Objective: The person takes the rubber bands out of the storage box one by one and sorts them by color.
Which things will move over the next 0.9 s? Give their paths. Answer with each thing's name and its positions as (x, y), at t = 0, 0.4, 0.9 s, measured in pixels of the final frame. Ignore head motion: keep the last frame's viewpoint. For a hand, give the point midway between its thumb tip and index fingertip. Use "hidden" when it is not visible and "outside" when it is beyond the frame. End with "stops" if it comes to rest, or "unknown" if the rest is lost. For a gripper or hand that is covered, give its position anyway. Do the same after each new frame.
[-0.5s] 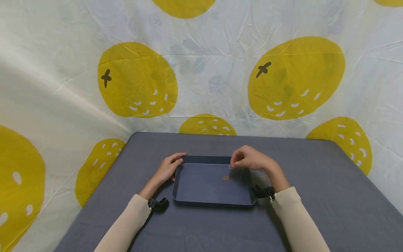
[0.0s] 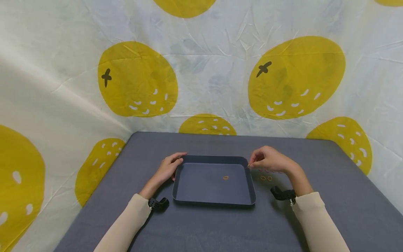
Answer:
yellow rubber band: (248, 167) (261, 170) (275, 177)
right hand: (255, 168) (269, 170) (282, 175)

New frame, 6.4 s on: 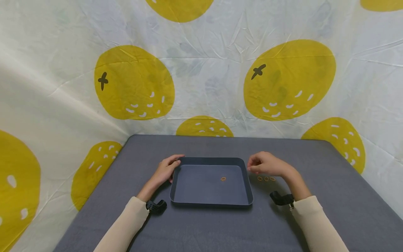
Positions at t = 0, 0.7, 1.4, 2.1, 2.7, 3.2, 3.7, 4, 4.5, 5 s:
right hand: (254, 172) (230, 171) (227, 176) (227, 179) (227, 177) (229, 174) stops

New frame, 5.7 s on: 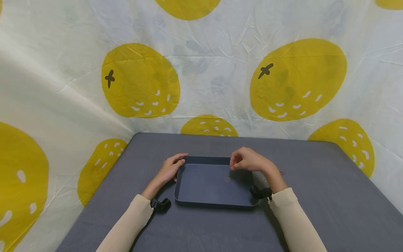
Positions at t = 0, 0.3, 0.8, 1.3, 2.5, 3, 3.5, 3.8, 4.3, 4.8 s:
yellow rubber band: (230, 171) (238, 167) (254, 165) (272, 168) (286, 181) stops
right hand: (236, 170) (243, 166) (260, 165) (279, 168) (292, 182) (292, 180) (288, 174) stops

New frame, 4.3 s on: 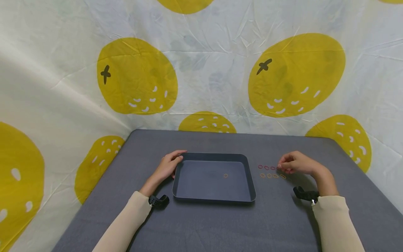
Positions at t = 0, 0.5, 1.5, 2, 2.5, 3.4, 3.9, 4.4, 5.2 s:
right hand: (284, 169) (285, 169) (276, 165) (274, 165) (272, 166) (269, 166) (267, 167) (265, 168) (261, 172)

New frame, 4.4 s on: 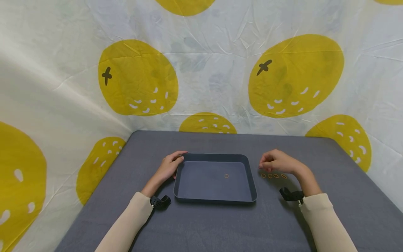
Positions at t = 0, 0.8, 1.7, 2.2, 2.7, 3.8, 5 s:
right hand: (266, 168) (262, 172) (261, 171) (258, 171) (249, 166) (231, 173) (232, 176)

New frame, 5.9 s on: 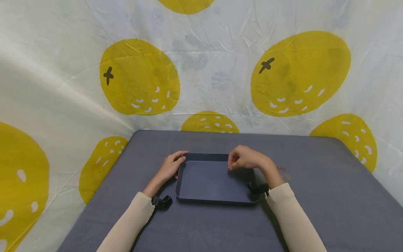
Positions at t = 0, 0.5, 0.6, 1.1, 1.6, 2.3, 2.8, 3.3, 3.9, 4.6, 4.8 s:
yellow rubber band: (229, 169) (239, 164) (243, 163) (264, 167) (286, 170) (294, 179) stops
right hand: (235, 169) (244, 165) (247, 165) (271, 167) (291, 171) (301, 180) (301, 180) (301, 179) (296, 173) (290, 167) (288, 167)

